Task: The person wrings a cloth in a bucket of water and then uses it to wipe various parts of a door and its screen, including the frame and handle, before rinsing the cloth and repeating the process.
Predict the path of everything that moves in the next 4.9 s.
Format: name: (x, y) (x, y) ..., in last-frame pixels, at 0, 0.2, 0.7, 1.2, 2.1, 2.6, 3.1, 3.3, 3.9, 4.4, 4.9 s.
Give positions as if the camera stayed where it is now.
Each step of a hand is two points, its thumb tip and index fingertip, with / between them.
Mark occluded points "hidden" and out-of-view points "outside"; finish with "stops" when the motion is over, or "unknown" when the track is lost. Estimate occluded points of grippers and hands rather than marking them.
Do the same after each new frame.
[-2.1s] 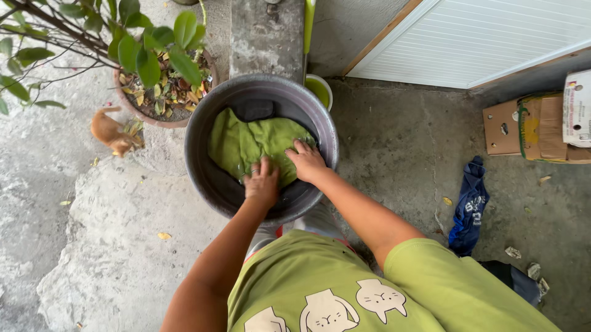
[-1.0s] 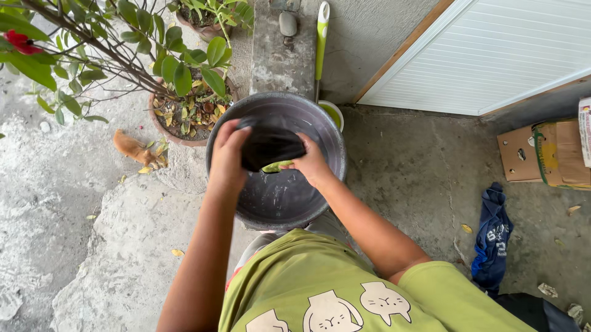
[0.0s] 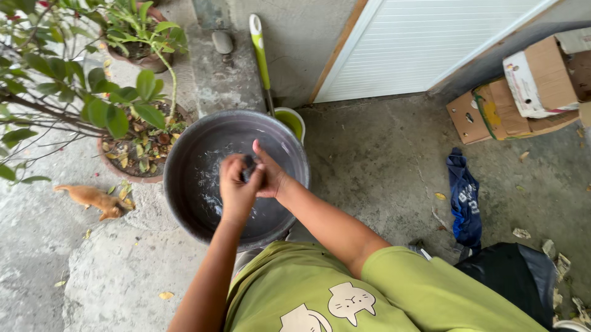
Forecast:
green and dark gray cloth: (248, 168) (254, 173) (242, 177) (244, 168) hidden hidden (246, 169) (275, 162) (507, 149) outside outside
left hand: (261, 167)/(247, 172) (244, 158)/(242, 163) (230, 166)/(241, 163) (228, 158)/(239, 160) (257, 170)/(258, 166) (264, 174)/(263, 170) (223, 147)/(223, 154) (263, 162)/(250, 158) (470, 137)/(473, 141) outside outside
right hand: (261, 140)/(234, 158) (262, 141)/(241, 156) (241, 149)/(242, 140) (250, 149)/(251, 149) (215, 207)/(215, 194) (231, 206)/(233, 201) (268, 187)/(269, 171) (308, 163)/(309, 148) (557, 145)/(567, 133) outside outside

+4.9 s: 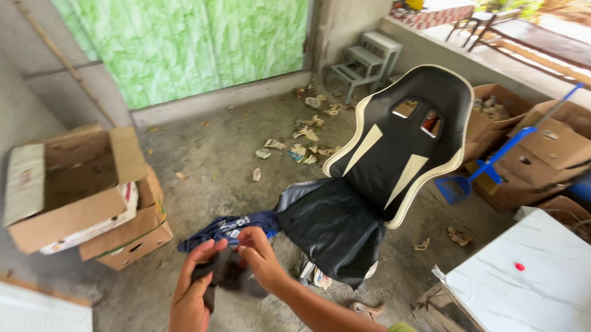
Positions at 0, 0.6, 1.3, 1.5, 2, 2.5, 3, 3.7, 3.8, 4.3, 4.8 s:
green and dark gray cloth: (231, 273) (224, 226) (234, 238) (248, 213) (250, 215) (212, 239) (232, 211) (156, 266) (149, 265) (63, 247) (16, 277)
left hand: (210, 270)/(211, 243) (202, 217)/(197, 197) (210, 205)/(230, 208) (226, 192)/(242, 191) (213, 217)/(186, 225) (186, 223)/(194, 220) (202, 211)/(200, 216) (199, 242)/(173, 242) (184, 250)/(163, 246) (56, 326)/(56, 317) outside/(37, 322)
right hand: (241, 252)/(237, 240) (234, 218)/(226, 206) (250, 207)/(248, 201) (234, 222)/(224, 208) (251, 185)/(234, 199) (242, 210)/(236, 221) (240, 186)/(216, 199) (176, 229)/(160, 251) (161, 233)/(146, 254) (48, 253)/(46, 237) (31, 296)/(13, 286)

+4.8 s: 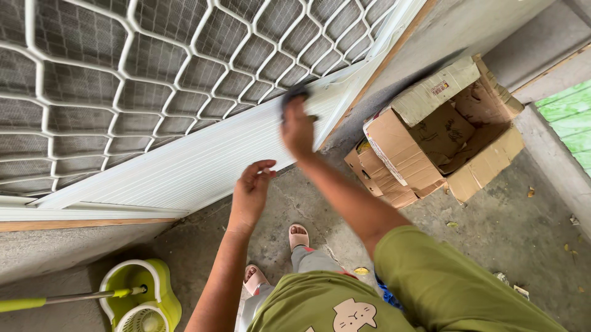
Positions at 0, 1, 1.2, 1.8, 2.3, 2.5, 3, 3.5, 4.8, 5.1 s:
green and dark gray cloth: (295, 100) (208, 142) (148, 165) (117, 217) (229, 192) (265, 178) (341, 159) (373, 70) (345, 107) (340, 95)
left hand: (266, 171)/(273, 165) (201, 192)/(204, 181) (147, 223)/(149, 212) (84, 244)/(70, 237) (198, 188)/(203, 183) (236, 179)/(227, 174) (342, 155)/(341, 151) (347, 148)/(350, 144) (300, 155)/(310, 154) (295, 160)/(304, 158)
right hand: (283, 119)/(288, 104) (210, 166)/(201, 147) (152, 186)/(139, 171) (131, 206)/(114, 190) (254, 171)/(248, 170) (303, 164)/(303, 170) (373, 155)/(358, 152) (384, 61)/(375, 61) (346, 105)/(356, 92) (335, 97)/(347, 80)

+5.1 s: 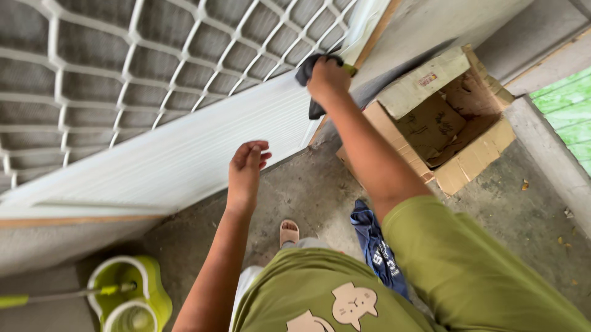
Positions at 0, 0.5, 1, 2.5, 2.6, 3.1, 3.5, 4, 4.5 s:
green and dark gray cloth: (316, 79) (256, 116) (211, 123) (112, 106) (51, 122) (258, 49) (295, 81) (323, 105) (316, 83)
left hand: (256, 148)/(266, 145) (246, 164)/(252, 159) (185, 206)/(186, 199) (135, 184)/(118, 172) (122, 193)/(105, 181) (217, 156)/(213, 139) (286, 131)/(289, 116) (292, 138)/(294, 127) (289, 142)/(290, 131)
right hand: (310, 81)/(324, 64) (258, 120)/(260, 96) (209, 139)/(207, 117) (102, 144)/(74, 121) (53, 163)/(19, 146) (238, 49)/(251, 31) unknown

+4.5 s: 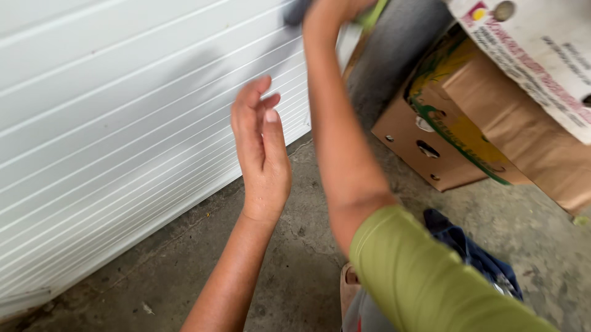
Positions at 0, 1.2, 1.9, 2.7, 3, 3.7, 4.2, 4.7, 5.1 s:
green and dark gray cloth: (297, 11) (19, 126) outside outside outside outside (151, 167) (106, 177) (325, 71)
left hand: (269, 113)/(267, 85) outside outside outside outside outside outside outside (114, 322)/(82, 284)
right hand: (314, 2)/outside (24, 187)/outside unknown

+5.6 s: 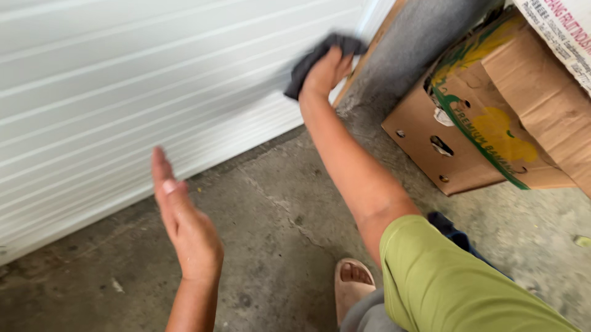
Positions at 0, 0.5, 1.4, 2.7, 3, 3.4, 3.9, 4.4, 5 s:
green and dark gray cloth: (319, 61) (303, 120) (216, 180) (39, 273) (79, 260) (114, 232) (37, 259) (124, 254) (147, 219)
left hand: (177, 179)/(159, 149) (252, 180)/(251, 155) (91, 251)/(106, 226) (10, 322)/(19, 309) (5, 297)/(28, 278) (63, 247)/(82, 227) outside/(10, 203) (85, 269)/(91, 250) (85, 265)/(90, 230)
right hand: (336, 56)/(343, 52) (319, 104)/(318, 102) (207, 182)/(206, 164) (16, 276)/(21, 259) (99, 232)/(64, 220) (131, 177)/(111, 190) (134, 194)/(125, 198) (131, 211)/(116, 200) (127, 164)/(131, 184)

